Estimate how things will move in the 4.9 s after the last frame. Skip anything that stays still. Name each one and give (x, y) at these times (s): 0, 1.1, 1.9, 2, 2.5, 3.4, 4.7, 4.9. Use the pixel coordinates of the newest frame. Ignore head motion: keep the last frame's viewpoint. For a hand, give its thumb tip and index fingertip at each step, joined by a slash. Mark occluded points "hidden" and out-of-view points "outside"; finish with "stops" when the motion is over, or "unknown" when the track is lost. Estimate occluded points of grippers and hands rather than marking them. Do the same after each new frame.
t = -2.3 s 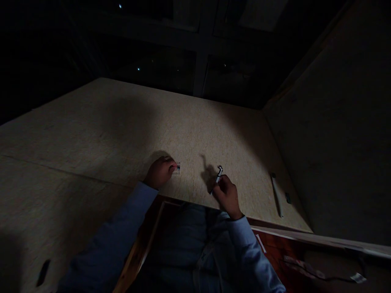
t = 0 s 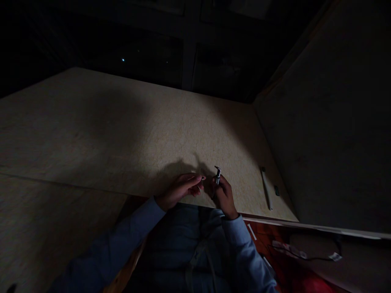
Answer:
small razor blade cartridge: (202, 178) (204, 184) (204, 185) stops
left hand: (202, 178)/(205, 180) (208, 190)/(204, 185) (207, 191)/(204, 187) (207, 194)/(204, 187) (207, 198)/(206, 184) (206, 197)/(205, 184) stops

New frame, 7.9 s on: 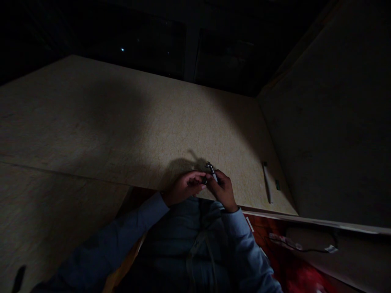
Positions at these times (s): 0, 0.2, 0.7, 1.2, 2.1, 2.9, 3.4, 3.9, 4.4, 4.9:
small razor blade cartridge: (205, 180) (205, 180) (204, 180) (205, 181) (204, 180) (204, 180) (203, 177) (202, 174) (200, 173) (198, 171)
left hand: (206, 187)/(206, 176) (206, 187)/(206, 177) (206, 187)/(206, 177) (206, 187)/(206, 177) (206, 187)/(206, 177) (206, 186)/(207, 175) (206, 184)/(204, 173) (204, 182)/(202, 172) (203, 181)/(199, 169) (201, 178)/(198, 166)

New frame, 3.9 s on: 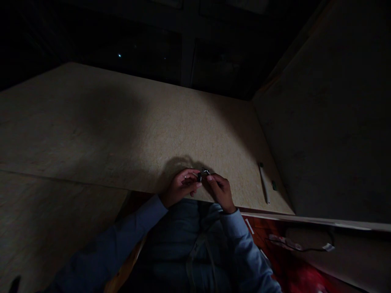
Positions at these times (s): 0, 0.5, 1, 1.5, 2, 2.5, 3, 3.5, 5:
right hand: (207, 178)/(204, 184) (207, 179)/(206, 187) (205, 180)/(204, 189) (204, 182)/(204, 191) (204, 183)/(205, 192) (205, 183)/(202, 187) stops

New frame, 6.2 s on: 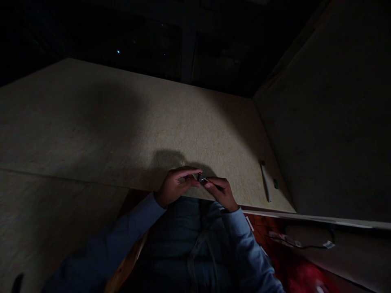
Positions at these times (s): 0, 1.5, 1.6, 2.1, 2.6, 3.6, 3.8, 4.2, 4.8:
silver and black razor handle: (211, 183) (211, 183) (211, 183) (210, 184) (211, 182) (217, 175) (216, 175) (215, 174) (246, 175)
small razor blade cartridge: (200, 177) (200, 177) (199, 177) (198, 178) (200, 177) (211, 167) (208, 167) (207, 167) (239, 165)
left hand: (200, 181)/(202, 172) (198, 181)/(201, 172) (197, 180)/(201, 172) (198, 180)/(202, 174) (200, 181)/(202, 172) (197, 177)/(198, 176) (198, 180)/(200, 180) stops
right hand: (204, 184)/(202, 189) (204, 185)/(200, 188) (204, 185)/(201, 189) (202, 185)/(204, 193) (203, 183)/(202, 188) (214, 174)/(208, 179) (212, 174)/(207, 180) (211, 174)/(208, 181) (244, 172)/(241, 173)

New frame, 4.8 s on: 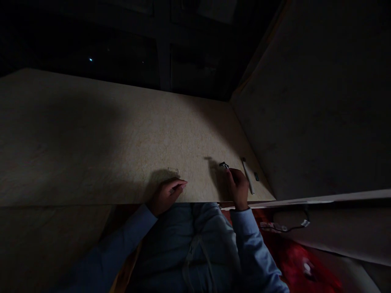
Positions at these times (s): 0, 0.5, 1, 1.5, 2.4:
silver and black razor handle: (230, 173) (239, 170) (239, 171) (239, 175) (239, 175)
small razor blade cartridge: (222, 164) (234, 164) (233, 164) (233, 163) hidden
clear plastic cartridge case: (173, 170) (173, 170) (173, 170) (178, 171) (252, 164)
left hand: (184, 186)/(188, 185) (184, 186)/(188, 185) (184, 186)/(187, 186) (175, 181)/(177, 167) (240, 173)/(242, 159)
right hand: (227, 171)/(225, 172) (238, 168)/(238, 170) (241, 174)/(240, 172) (225, 184)/(223, 182) (227, 184)/(224, 187)

